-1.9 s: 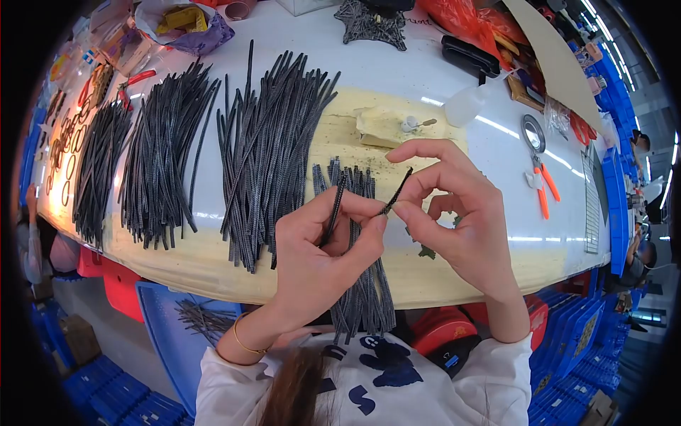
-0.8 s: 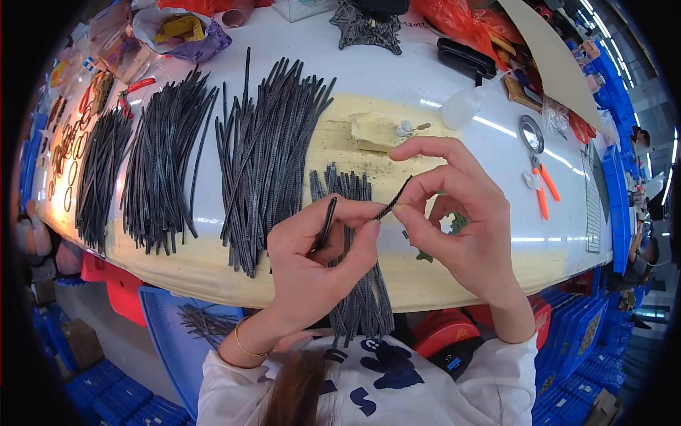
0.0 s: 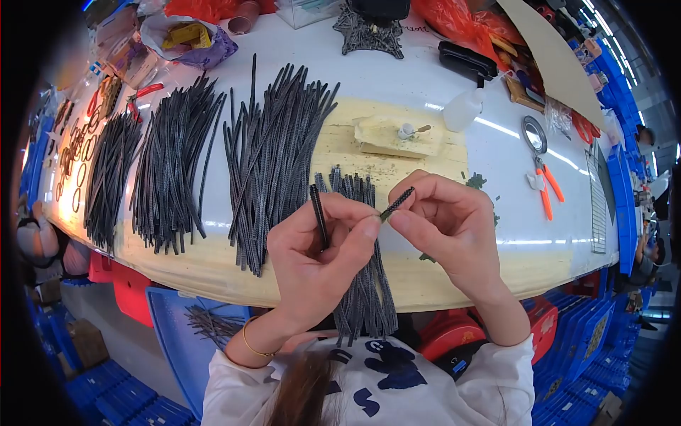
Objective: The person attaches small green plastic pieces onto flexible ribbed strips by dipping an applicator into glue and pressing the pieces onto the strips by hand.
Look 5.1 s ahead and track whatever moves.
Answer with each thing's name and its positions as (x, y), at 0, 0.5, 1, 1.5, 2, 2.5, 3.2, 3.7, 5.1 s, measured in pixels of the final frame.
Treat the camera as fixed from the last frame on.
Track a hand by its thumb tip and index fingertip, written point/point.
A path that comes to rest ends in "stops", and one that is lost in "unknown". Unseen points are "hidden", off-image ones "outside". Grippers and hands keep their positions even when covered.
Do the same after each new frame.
black ribbed strip: (380, 220) (382, 253) (381, 256) (381, 230) (382, 225) (381, 226) (374, 221) (374, 221) (353, 236)
black ribbed strip: (323, 236) (322, 241) (315, 235) (315, 219) (310, 216) (310, 215) (312, 209) (313, 210) (277, 248)
thin glue applicator stick: (420, 130) (420, 130) (420, 130) (419, 127) (426, 160) (407, 171) (433, 124) (406, 177) (419, 130)
small green plastic piece: (385, 215) (397, 231) (390, 231) (380, 203) (373, 195) (373, 193) (368, 192) (369, 191) (342, 220)
left hand: (372, 229)/(369, 219) (380, 244)/(383, 236) (372, 243)/(376, 238) (370, 210)/(374, 211) (362, 208)/(365, 206) (363, 207)/(367, 207) (360, 196)/(364, 193) (359, 200)/(363, 195) (332, 235)/(332, 222)
right hand: (392, 225)/(395, 212) (406, 239)/(406, 225) (404, 239)/(406, 228) (429, 131)/(431, 123) (455, 139)/(441, 136) (436, 156)/(427, 151) (432, 131)/(433, 124) (441, 159)/(425, 153) (368, 279)/(360, 264)

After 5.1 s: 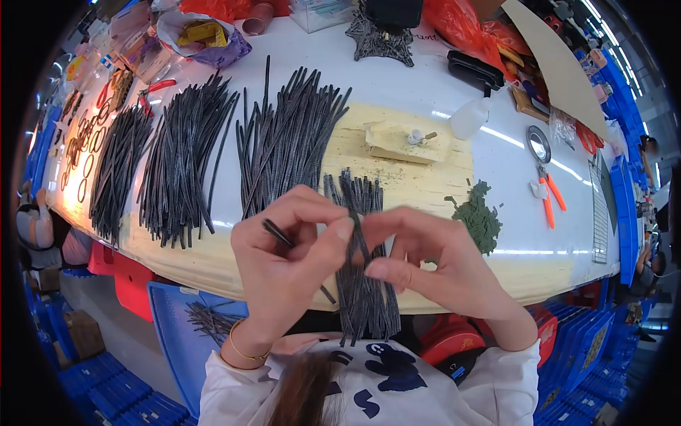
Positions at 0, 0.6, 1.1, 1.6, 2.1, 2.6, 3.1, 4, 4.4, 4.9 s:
black ribbed strip: (361, 236) (373, 256) (383, 272) (383, 272) (383, 272) (383, 272) (383, 272) (383, 272) (383, 272) hidden
black ribbed strip: (289, 244) (344, 250) (385, 254) (355, 239) (365, 241) (360, 252) (393, 263) (360, 242) (352, 239) (372, 249)
left hand: (344, 233)/(344, 221) (367, 221)/(347, 154) (372, 270)/(384, 237) (357, 248)/(369, 233) (362, 252)/(374, 235) (355, 262)/(363, 248) (389, 277)/(395, 261) (365, 251)/(371, 235) (351, 249)/(358, 234) (371, 260)/(377, 245)
right hand: (376, 277)/(369, 262) (380, 242)/(375, 218) (420, 239)/(420, 231) (431, 244)/(430, 238) (448, 266)/(444, 258) (458, 287)/(457, 279) (433, 279)/(435, 273) (420, 258)/(421, 250) (411, 255)/(411, 248) (419, 258)/(420, 250)

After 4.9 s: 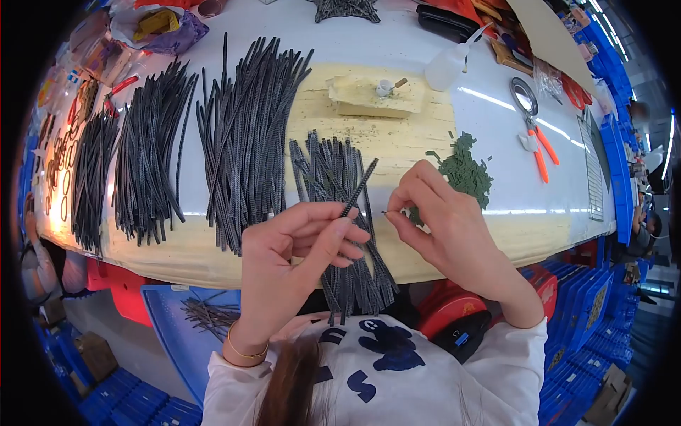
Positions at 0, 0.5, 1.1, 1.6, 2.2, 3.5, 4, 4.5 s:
black ribbed strip: (345, 214) (356, 214) (356, 219) (353, 214) (361, 221) (371, 161) hidden hidden
thin glue applicator stick: (398, 84) (398, 84) (398, 84) (398, 84) (398, 84) (397, 82) (435, 79) (401, 107)
small green plastic piece: (384, 213) (365, 222) (355, 217) (345, 216) (358, 224) (357, 117) hidden hidden
left hand: (344, 227)/(350, 209) (359, 233)/(364, 216) (359, 242)/(365, 206) (348, 236)/(353, 216) (352, 242)/(360, 230) (352, 148)/(357, 139) unknown
right hand: (403, 220)/(402, 211) (388, 240)/(390, 229) (382, 213)/(387, 206) (380, 211)/(384, 201) (377, 228)/(374, 213) (399, 89)/(403, 86) (432, 68)/(429, 68) (432, 82)/(423, 75)

